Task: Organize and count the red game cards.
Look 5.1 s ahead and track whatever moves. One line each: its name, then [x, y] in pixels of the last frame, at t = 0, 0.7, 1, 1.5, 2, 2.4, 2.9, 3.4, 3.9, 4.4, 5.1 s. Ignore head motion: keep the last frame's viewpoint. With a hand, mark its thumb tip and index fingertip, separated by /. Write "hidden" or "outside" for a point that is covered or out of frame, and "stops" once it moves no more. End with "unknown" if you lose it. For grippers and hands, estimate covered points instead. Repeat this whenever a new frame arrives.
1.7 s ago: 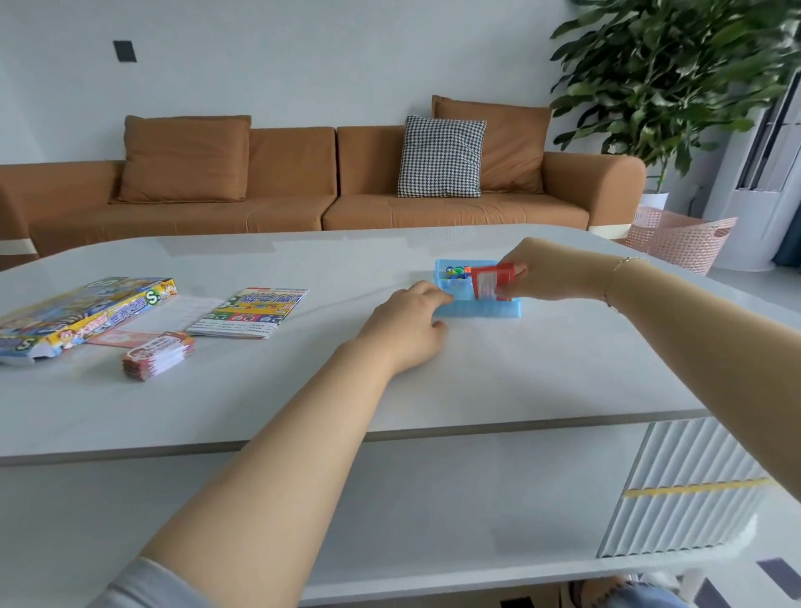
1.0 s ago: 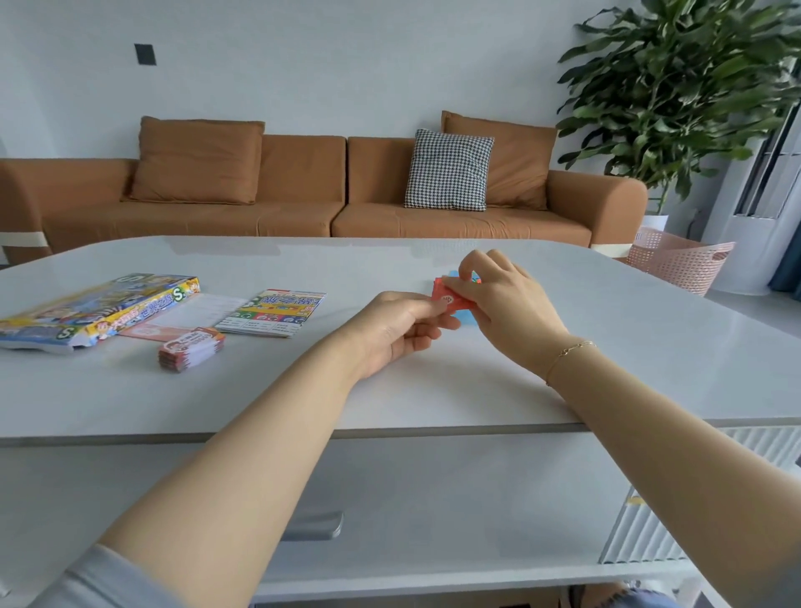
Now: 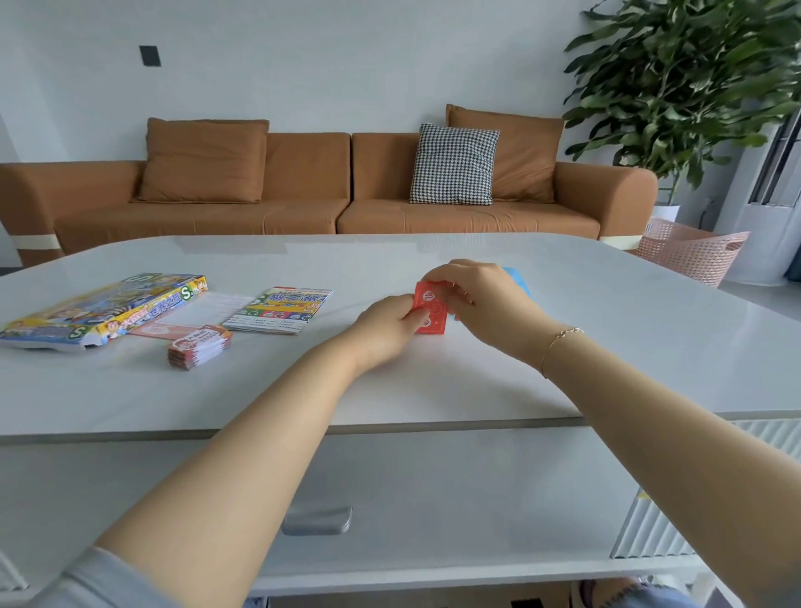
stack of red game cards: [431, 308] [431, 297] [426, 294] [422, 290] [431, 297] [433, 303] stops
left hand: [429, 310]/[437, 312] [426, 298]/[439, 314] [419, 297]/[434, 303] [418, 295]/[430, 298] [425, 310]/[431, 301] [431, 313]/[435, 302] stops
right hand: [445, 288]/[423, 284] [439, 273]/[442, 279] [436, 275]/[453, 288] [436, 276]/[449, 299] [434, 275]/[442, 288] [429, 271]/[442, 286] [436, 276]/[437, 281] [431, 268]/[436, 282] stops

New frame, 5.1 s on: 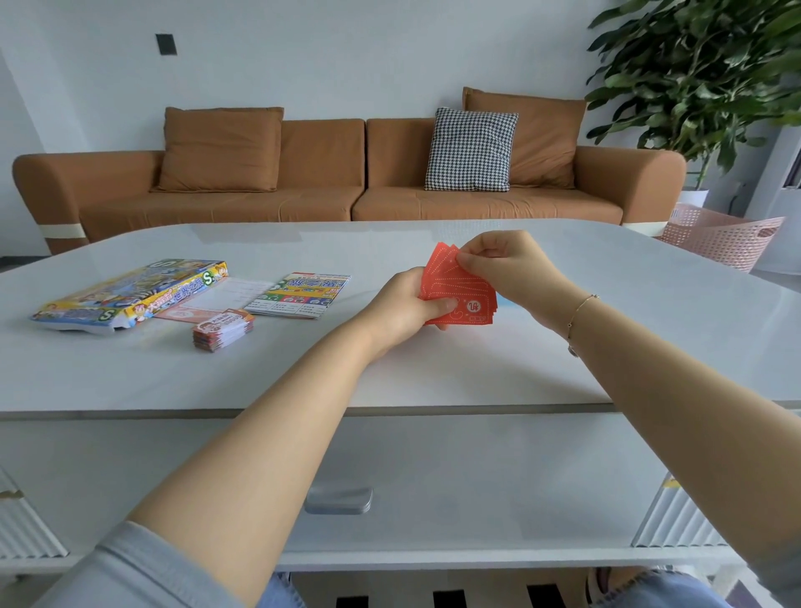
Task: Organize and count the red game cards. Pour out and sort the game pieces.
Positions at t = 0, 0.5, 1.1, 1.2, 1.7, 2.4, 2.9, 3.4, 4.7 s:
stack of red game cards: [457, 290] [458, 292] [454, 282] [443, 272] [458, 294] [444, 296] [443, 292] [337, 333] [295, 332]
left hand: [453, 303]/[455, 289] [454, 304]/[455, 289] [451, 294]/[450, 282] [440, 281]/[436, 273] [441, 295]/[447, 275] [421, 294]/[434, 285] [423, 287]/[429, 292] [265, 295]/[288, 300] [443, 305]/[465, 312]
right hand: [454, 251]/[455, 260] [452, 251]/[455, 261] [487, 252]/[470, 260] [495, 286]/[475, 292] [490, 306]/[477, 305] [480, 306]/[465, 292] [453, 277]/[453, 283] [363, 317]/[361, 321] [521, 293]/[515, 277]

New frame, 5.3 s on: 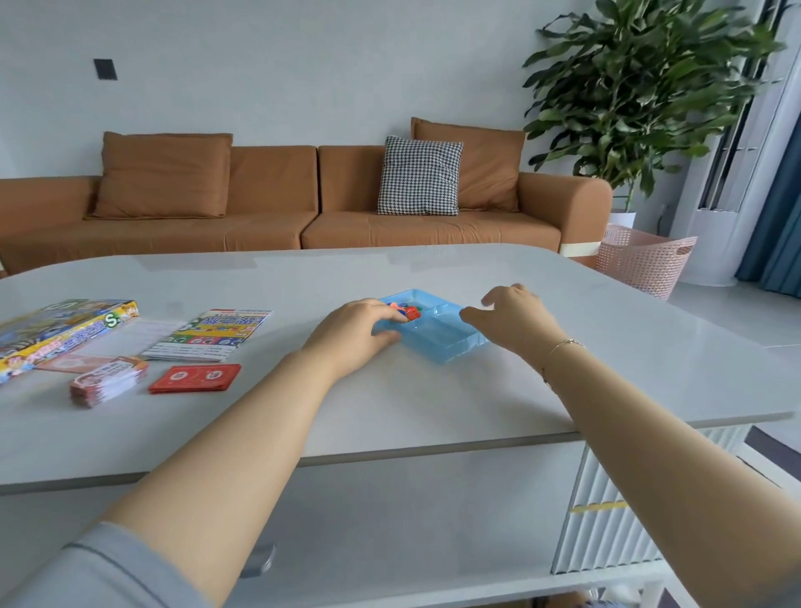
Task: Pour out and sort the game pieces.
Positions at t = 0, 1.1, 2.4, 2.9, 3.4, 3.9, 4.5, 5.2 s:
blue plastic tray: [433, 323] [387, 306] [467, 295] [461, 292] [423, 239] [245, 229] [38, 318] [52, 311]
pile of small colorful tokens: [403, 311] [366, 333] [381, 329] [387, 335] [371, 338] stops
left hand: [397, 333]/[405, 317] [327, 327]/[342, 315] [403, 328]/[396, 316] [386, 315]/[385, 321] [360, 293]/[365, 261] [215, 255]/[216, 250] outside/[7, 318] [159, 277]/[180, 269]
right hand: [469, 309]/[483, 312] [422, 302]/[414, 282] [515, 298]/[522, 305] [457, 312]/[464, 299] [467, 271]/[467, 261] [342, 268]/[332, 239] [270, 298]/[244, 299] [361, 286]/[339, 289]

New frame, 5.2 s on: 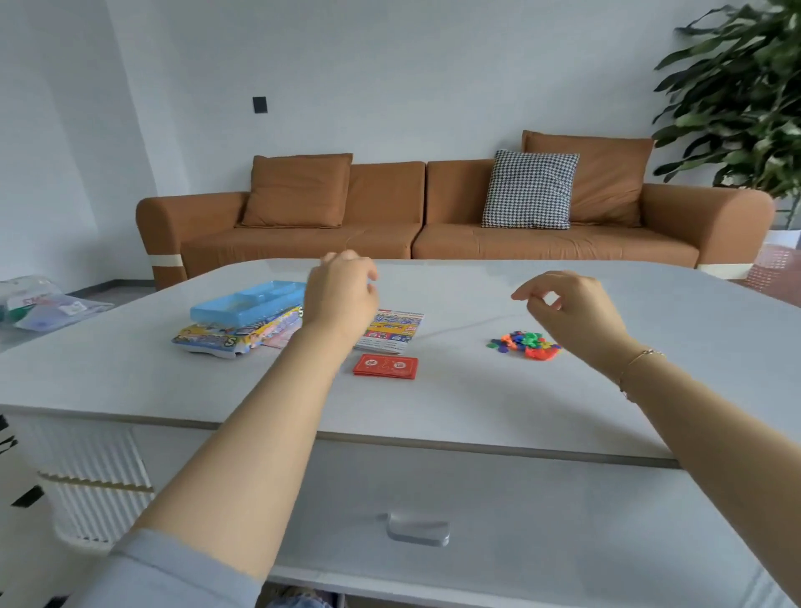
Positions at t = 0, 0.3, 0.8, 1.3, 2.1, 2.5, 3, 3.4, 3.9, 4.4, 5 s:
orange game figure: hidden hidden hidden [490, 333] [540, 328] [637, 364] [674, 338] [682, 342] stops
red game figure: [539, 353] [539, 353] [539, 353] [535, 356] [621, 336] [679, 358] [712, 341] stops
blue game figure: hidden hidden hidden hidden hidden hidden [515, 340] [517, 341] [519, 343] [520, 333] [594, 349]
green game figure: [531, 340] [531, 340] [531, 340] [531, 340] [531, 340] [531, 340] [531, 340] [531, 340] [531, 340] [547, 340] [680, 353]
left hand: [364, 279]/[376, 273] [493, 329]/[508, 320] [508, 333]/[504, 340] [484, 321]/[485, 335] [543, 341]/[544, 333] [636, 378]/[644, 371] [670, 346]/[677, 341] [578, 310]/[598, 306] [501, 336]/[526, 336] [518, 339]/[513, 336] [597, 356]/[597, 355]
right hand: [536, 297]/[514, 299] [592, 337]/[577, 332] [546, 357]/[551, 358] [532, 353]/[532, 343] [613, 340]/[614, 340] [672, 369]/[675, 365] [705, 344]/[710, 345] [736, 324]/[744, 305] [554, 332]/[527, 328] [555, 334]/[551, 337] [685, 349]/[683, 354]

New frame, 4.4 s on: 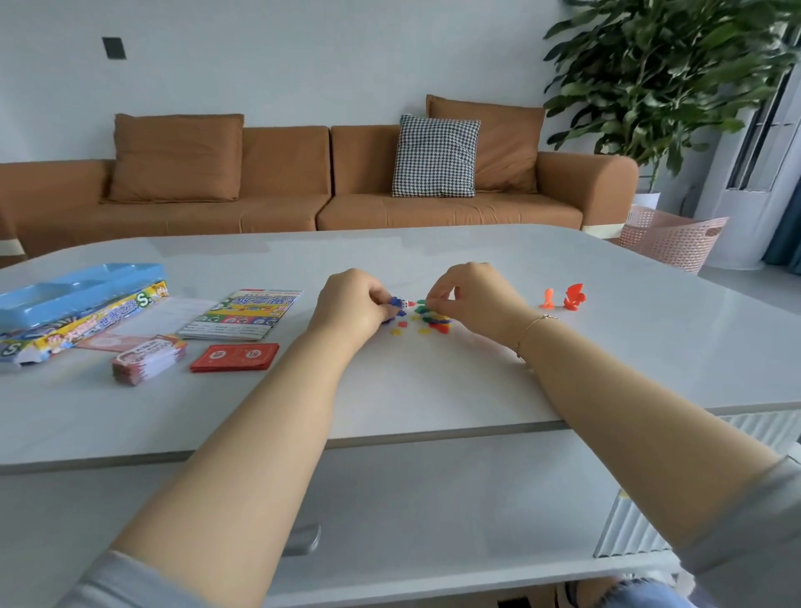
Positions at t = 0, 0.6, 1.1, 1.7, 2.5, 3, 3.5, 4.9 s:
pile of small colorful tokens: [416, 320] [416, 320] [416, 320] [416, 320] [445, 321] [455, 334] [427, 340] [427, 340]
blue game figure: [397, 303] [465, 313] [550, 306] [559, 302] stops
green game figure: [423, 308] [545, 310] [588, 310] [578, 302] stops
left hand: [394, 310]/[389, 307] [468, 320]/[468, 319] [558, 315]/[547, 314] [560, 306]/[543, 310] [451, 304]/[453, 325] [443, 316]/[456, 331] [431, 325]/[427, 318] [528, 284]/[533, 283]
right hand: [431, 300]/[428, 304] [547, 305]/[546, 310] [589, 313]/[594, 316] [585, 306]/[597, 310] [492, 297]/[475, 300] [493, 300]/[472, 301] [492, 315]/[452, 317] [634, 284]/[603, 278]

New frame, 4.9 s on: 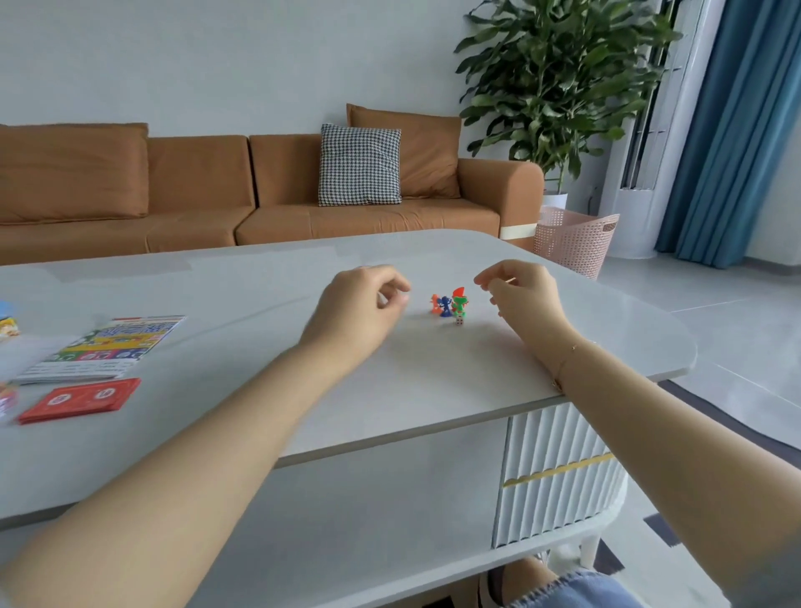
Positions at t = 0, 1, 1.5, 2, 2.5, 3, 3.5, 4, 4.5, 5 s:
left hand: [400, 292]/[407, 291] [268, 331]/[315, 328] [272, 331]/[317, 328] [272, 328]/[315, 324] [264, 335]/[306, 335] [257, 326]/[307, 322] [259, 335]/[306, 338] [251, 336]/[301, 334] [251, 337]/[300, 334] [235, 343]/[295, 345]
right hand: [502, 284]/[474, 281] [385, 342]/[332, 333] [389, 332]/[350, 326] [366, 325]/[335, 319] [366, 322]/[343, 317] [350, 329]/[335, 318] [355, 342]/[328, 337] [351, 334]/[327, 333] [344, 341]/[326, 336] [351, 340]/[320, 329]

